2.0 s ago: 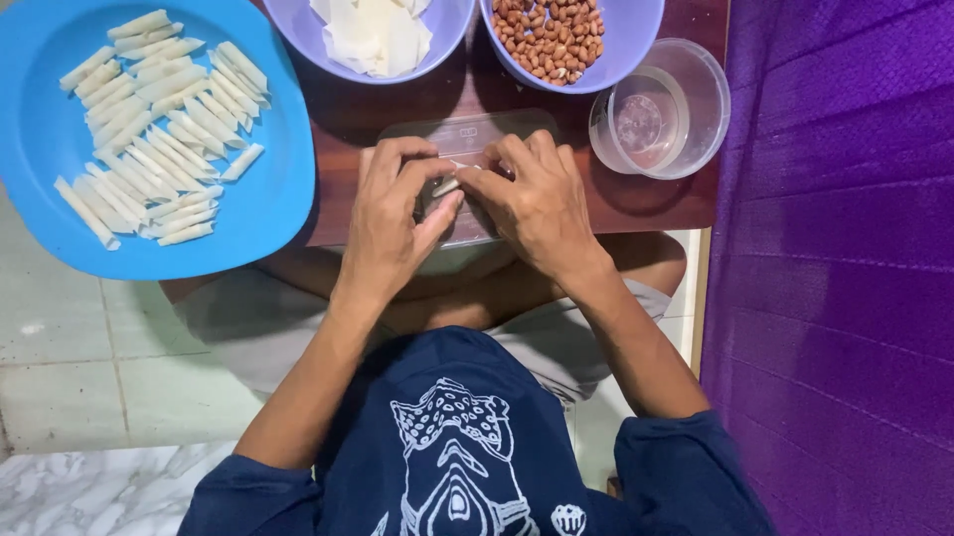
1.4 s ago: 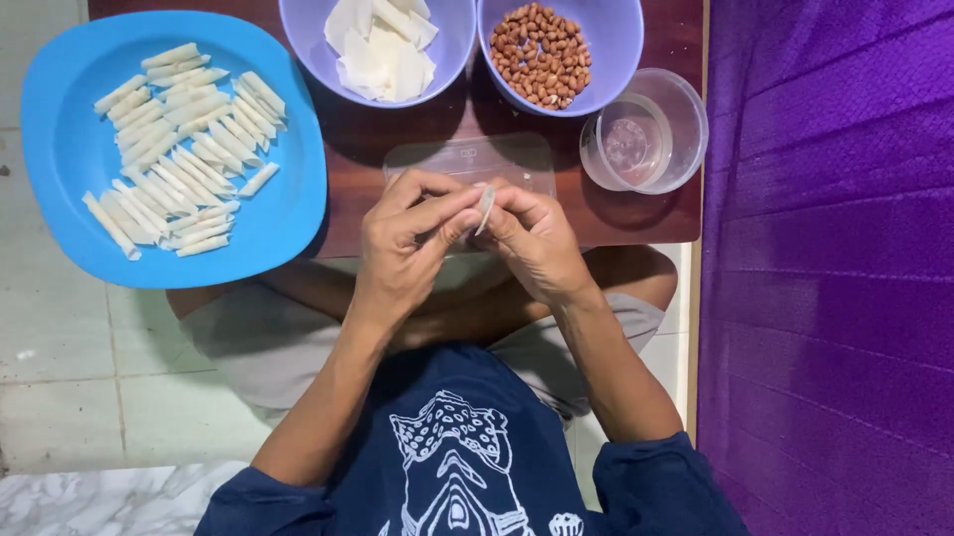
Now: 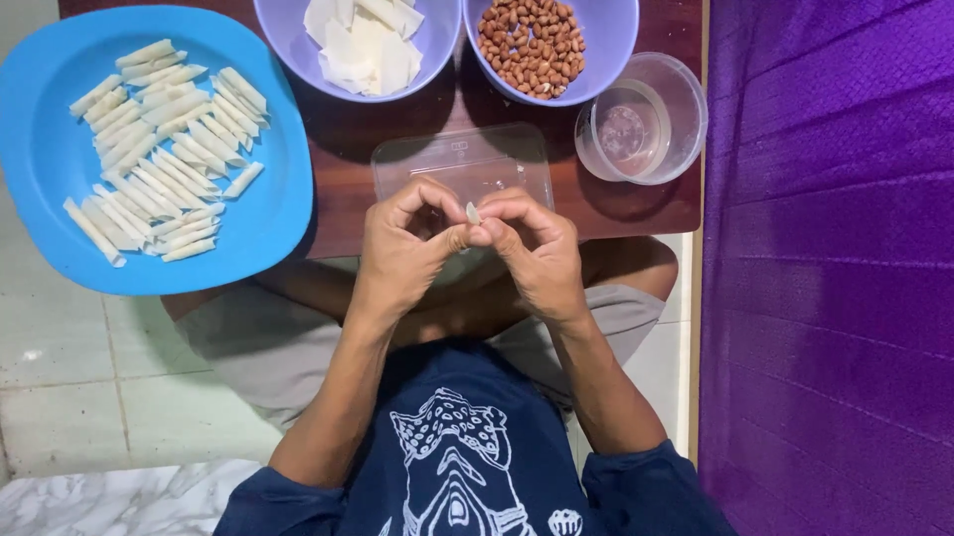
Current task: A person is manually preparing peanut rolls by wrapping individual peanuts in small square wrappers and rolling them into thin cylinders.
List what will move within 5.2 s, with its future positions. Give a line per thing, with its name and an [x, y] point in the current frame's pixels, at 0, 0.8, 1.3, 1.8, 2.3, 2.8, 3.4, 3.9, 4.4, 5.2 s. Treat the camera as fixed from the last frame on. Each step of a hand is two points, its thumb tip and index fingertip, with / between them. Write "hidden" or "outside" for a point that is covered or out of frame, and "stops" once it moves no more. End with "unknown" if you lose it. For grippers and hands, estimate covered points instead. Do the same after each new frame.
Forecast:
small white peanut roll: [473, 214] [487, 198] [521, 206] [579, 187] [564, 185] [573, 199] [569, 199] [567, 199] [568, 212] [569, 199]
left hand: [492, 235]/[466, 225] [496, 213]/[500, 207] [527, 214]/[531, 218] [574, 202]/[578, 216] [559, 199]/[566, 205] [572, 214]/[575, 217] [567, 215]/[571, 218] [564, 214]/[569, 217] [573, 219]/[577, 220] [574, 219]/[573, 216]
right hand: [482, 221]/[475, 217] [498, 210]/[498, 202] [538, 204]/[530, 198] [681, 160]/[643, 154] [653, 186]/[624, 181] [598, 231]/[588, 202] [590, 238]/[579, 202] [587, 244]/[579, 202] [608, 226]/[589, 195] [597, 232]/[578, 208]

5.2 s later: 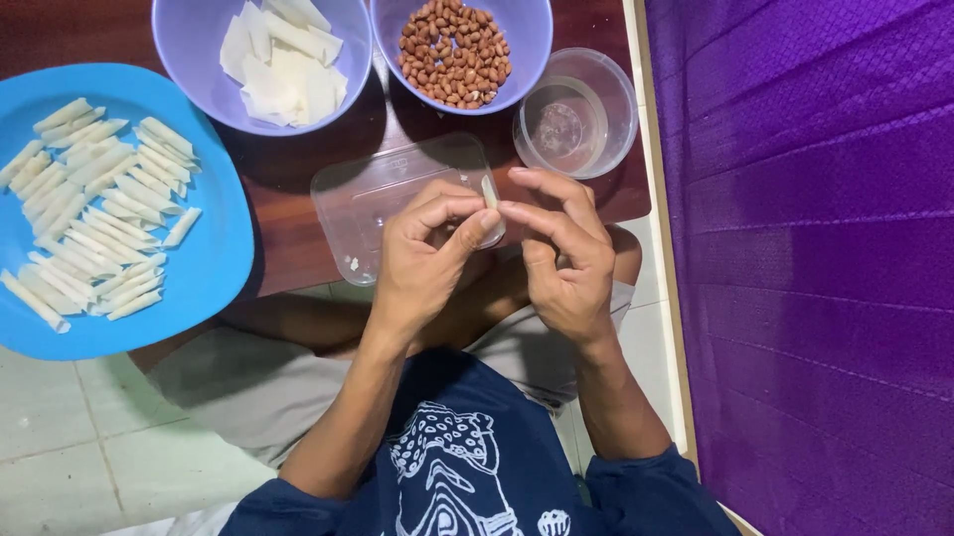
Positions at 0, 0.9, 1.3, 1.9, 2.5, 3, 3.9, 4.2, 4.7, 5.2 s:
small white peanut roll: [490, 197] [484, 197] [476, 197] [477, 202] [480, 237] [449, 252] [149, 260] [155, 255] [150, 259] [173, 234]
left hand: [498, 216]/[499, 213] [497, 217]/[491, 210] [491, 217]/[483, 209] [492, 221]/[483, 213] [502, 256]/[480, 230] [451, 269]/[452, 244] [61, 306]/[46, 294] [57, 305]/[41, 293] [76, 303]/[59, 289] [197, 275]/[190, 258]
right hand: [523, 225]/[497, 205] [517, 227]/[497, 200] [507, 234]/[482, 212] [520, 230]/[498, 210] [506, 251]/[487, 239] [458, 272]/[460, 261] [155, 249]/[151, 247] [159, 242]/[155, 234] [158, 250]/[154, 242] [272, 248]/[269, 247]

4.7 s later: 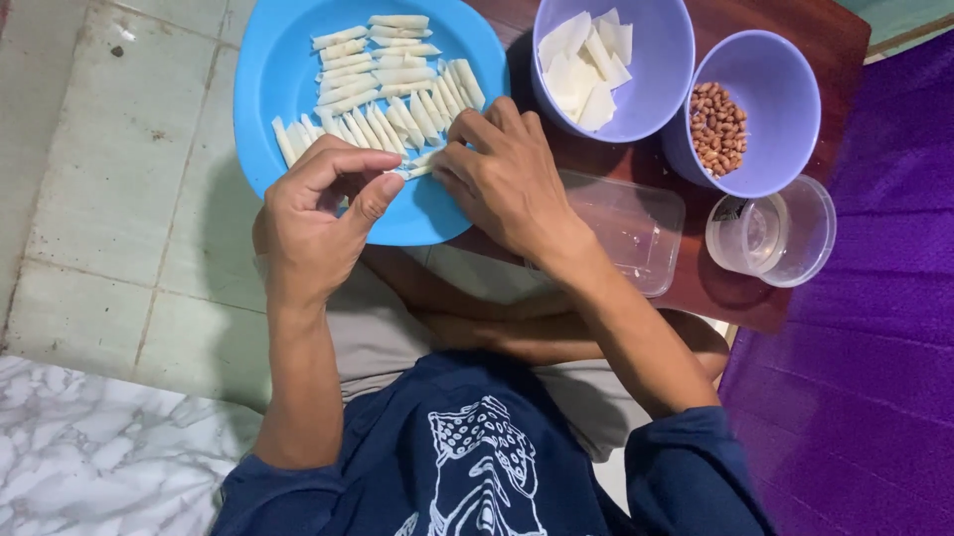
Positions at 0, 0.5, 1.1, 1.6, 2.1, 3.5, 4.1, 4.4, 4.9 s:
small white peanut roll: [419, 171] [449, 170] stops
left hand: [406, 184]/[398, 165] [505, 215]/[504, 199] [599, 246]/[603, 217] [591, 276]/[592, 224] [564, 283]/[593, 225] [598, 277]/[612, 238] [583, 101]/[617, 66] [584, 114]/[616, 71] [660, 274]/[663, 263]
right hand: [441, 170]/[445, 163] [543, 224]/[541, 221] [625, 255]/[625, 241] [599, 276]/[613, 239] [578, 286]/[607, 246] [610, 271]/[630, 256] [572, 124]/[588, 106] [641, 125]/[645, 111] [668, 276]/[690, 228]

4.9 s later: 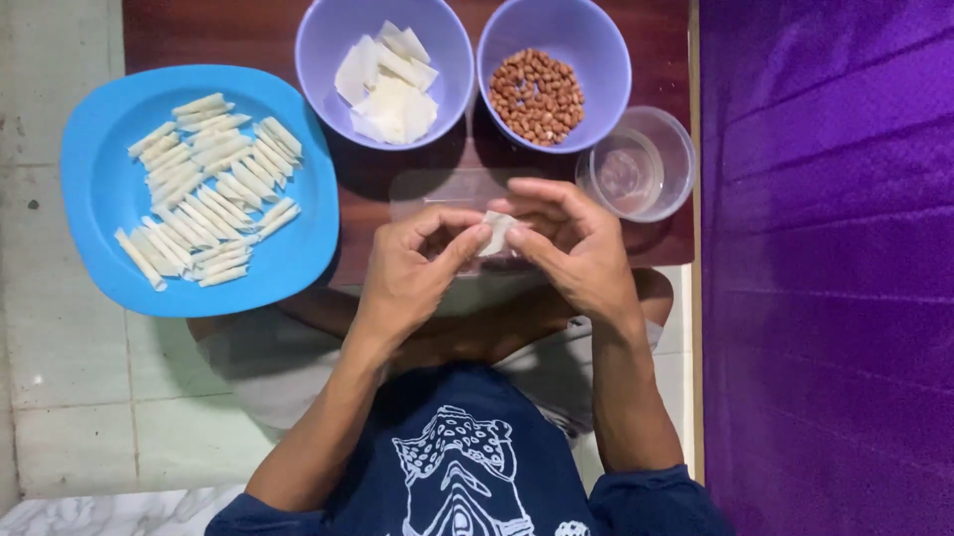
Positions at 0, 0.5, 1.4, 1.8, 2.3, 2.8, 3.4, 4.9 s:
small white square wrapper: [496, 234] [497, 236] [497, 248] [507, 243] [501, 252] [493, 242] [479, 227] [485, 212]
left hand: [495, 236]/[496, 224] [482, 250]/[483, 241] [472, 239]/[481, 240] [484, 259]/[482, 254] [482, 255]/[477, 244] [471, 243]/[475, 242] [473, 237]/[467, 228] [500, 109]/[509, 89]
right hand: [507, 234]/[513, 180] [509, 236]/[512, 205] [502, 248]/[517, 200] [504, 246]/[515, 206] [497, 258]/[509, 207] [497, 246]/[511, 204] [495, 243]/[490, 234] [551, 87]/[529, 61]

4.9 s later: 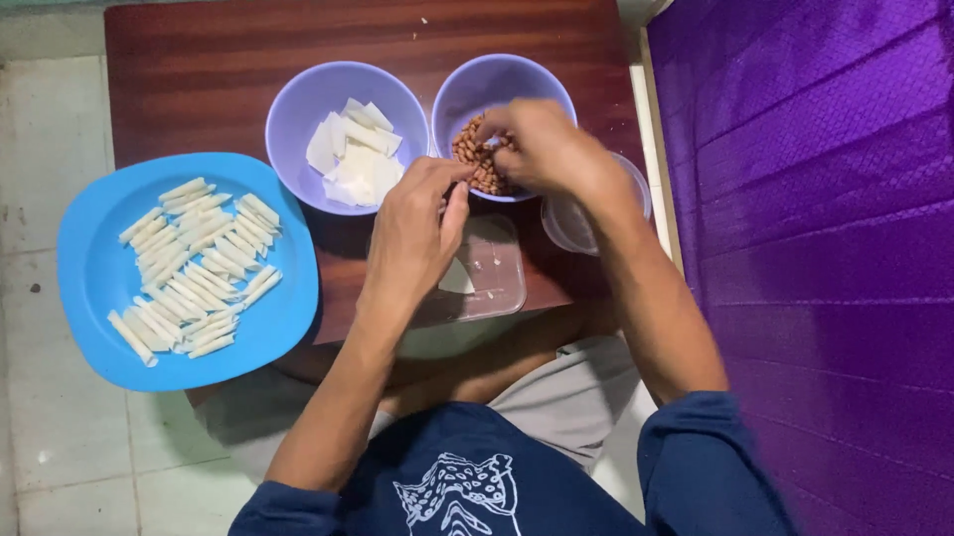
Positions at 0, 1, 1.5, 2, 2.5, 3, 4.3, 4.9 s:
small white square wrapper: [456, 277] [456, 277] [456, 277] [455, 286] [451, 286] [446, 288] [434, 290] [430, 290]
left hand: [461, 191]/[467, 173] [468, 194]/[470, 174] [448, 288]/[452, 280] [456, 303]/[454, 303] [458, 306]/[455, 301] [454, 307]/[450, 307] [441, 308]/[436, 305] [436, 304]/[431, 304]
right hand: [510, 156]/[488, 136] [518, 147]/[511, 131] [497, 279]/[482, 279] [465, 301]/[461, 301] [465, 300]/[458, 300] [461, 299]/[459, 298] [451, 304]/[451, 300] [447, 300]/[446, 296]

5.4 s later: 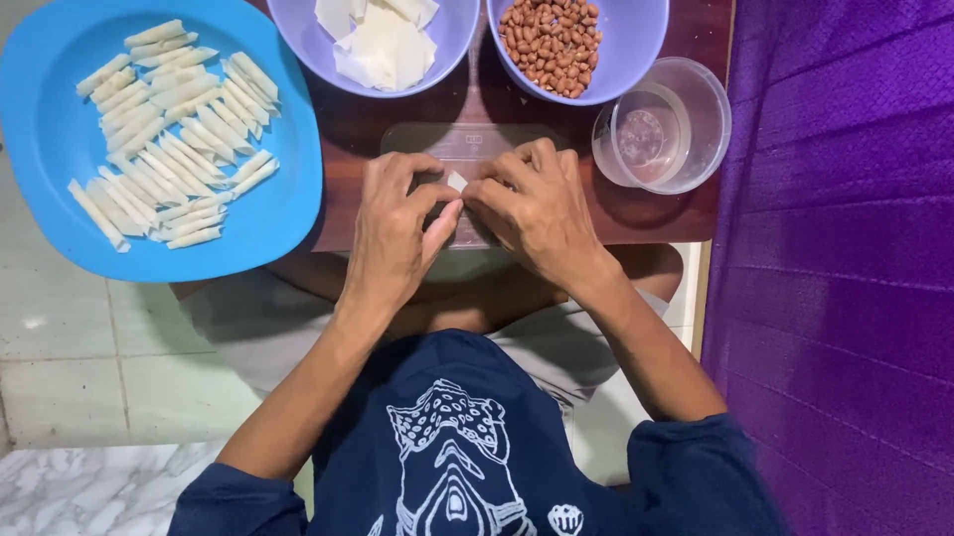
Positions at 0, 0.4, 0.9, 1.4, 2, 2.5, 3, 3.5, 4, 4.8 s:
small white square wrapper: [456, 183] [459, 183] [458, 181] [460, 186] [501, 229] [492, 214] [480, 208] [497, 220] [538, 211] [555, 213]
left hand: [462, 200]/[455, 201] [461, 200]/[452, 199] [458, 196]/[451, 197] [461, 199]/[454, 185] [493, 233]/[497, 213] [491, 221]/[497, 209] [489, 224]/[481, 214] [507, 238]/[494, 226] [542, 230]/[532, 222] [554, 232]/[549, 232]
right hand: [468, 191]/[471, 193] [471, 189]/[472, 194] [464, 188]/[469, 190] [473, 184]/[472, 186] [501, 224]/[498, 229] [495, 208]/[496, 184] [495, 219]/[492, 193] [512, 213]/[498, 222] [697, 169]/[646, 162] [597, 254]/[599, 229]

